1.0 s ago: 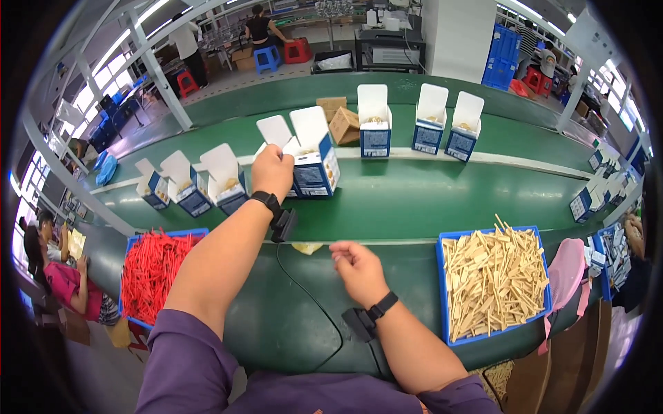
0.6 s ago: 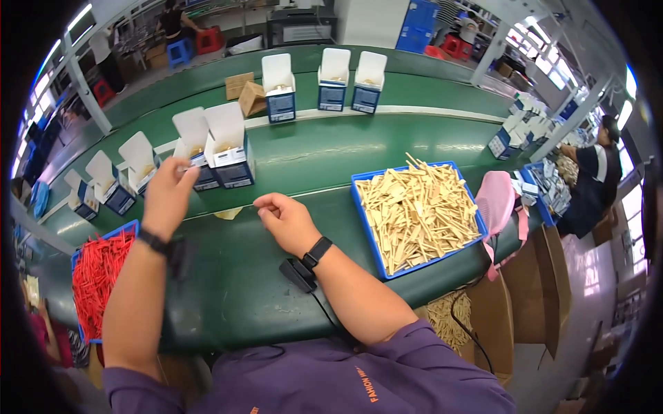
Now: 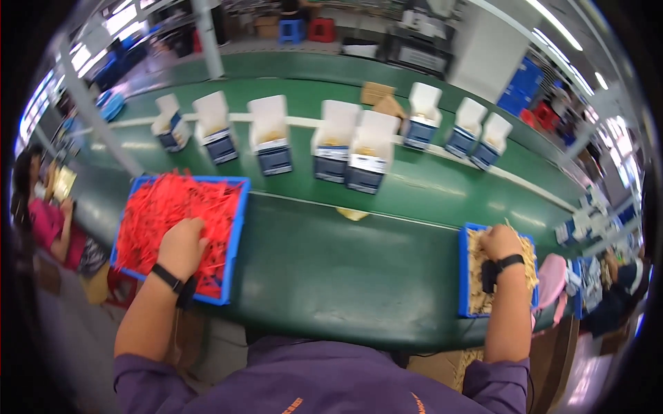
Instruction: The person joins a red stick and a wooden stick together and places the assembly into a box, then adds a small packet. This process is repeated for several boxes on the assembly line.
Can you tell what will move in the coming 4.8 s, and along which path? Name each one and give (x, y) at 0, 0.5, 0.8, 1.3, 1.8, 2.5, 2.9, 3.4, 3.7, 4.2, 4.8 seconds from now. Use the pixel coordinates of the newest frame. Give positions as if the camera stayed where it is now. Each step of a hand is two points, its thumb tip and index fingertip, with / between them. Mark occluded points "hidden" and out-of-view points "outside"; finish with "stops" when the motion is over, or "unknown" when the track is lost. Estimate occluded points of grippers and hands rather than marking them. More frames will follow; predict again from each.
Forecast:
blue and white open box: (334, 147) (334, 147) (334, 147) (334, 147) (334, 147) (334, 147) (318, 145) (301, 151) (297, 150) (292, 141) (272, 143)
blue and white open box: (370, 156) (370, 156) (370, 156) (370, 156) (370, 156) (370, 156) (370, 156) (370, 156) (370, 156) (334, 140) (314, 146)
flat wooden stick: hidden hidden (350, 248) (363, 244) (355, 253) hidden hidden hidden hidden hidden hidden
left hand: (202, 242)/(200, 228) (199, 227)/(198, 219) (204, 224)/(205, 213) (345, 258)/(348, 252) (340, 263)/(340, 256) (336, 273)/(337, 262) (334, 274)/(336, 265) (327, 278)/(329, 269) (326, 278)/(328, 269) (300, 280)/(305, 267) (190, 238)/(194, 226)
right hand: (486, 233)/(492, 236) (494, 211)/(498, 204) (361, 242)/(359, 230) (359, 246)/(358, 229) (348, 253)/(346, 252) (310, 131)/(316, 128) (305, 135)/(310, 132) (295, 168)/(300, 166) (295, 175)/(295, 176) (306, 175)/(306, 168) (489, 246)/(486, 237)

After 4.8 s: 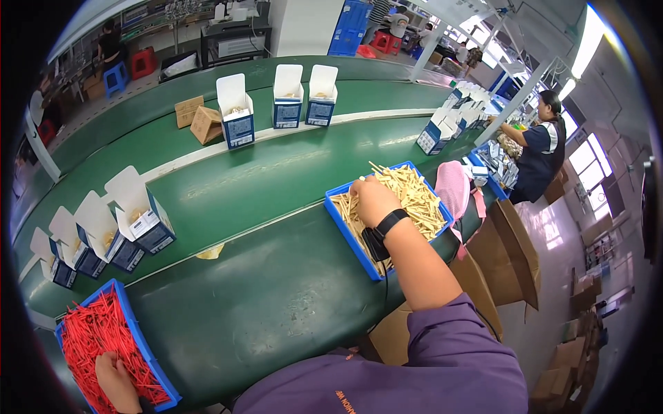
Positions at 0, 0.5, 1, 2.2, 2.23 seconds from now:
thin red stick: hidden hidden (171, 368) (209, 300) (209, 300)
flat wooden stick: hidden hidden (372, 176) (217, 294) (218, 292)
left hand: (115, 366)/(109, 355) (107, 369)/(102, 360) (164, 364)/(160, 359) (210, 312)/(209, 314) (211, 313)/(210, 314)
right hand: (364, 200)/(356, 193) (359, 193)/(353, 191) (380, 183)/(376, 178) (212, 300)/(206, 300) (213, 299)/(207, 300)

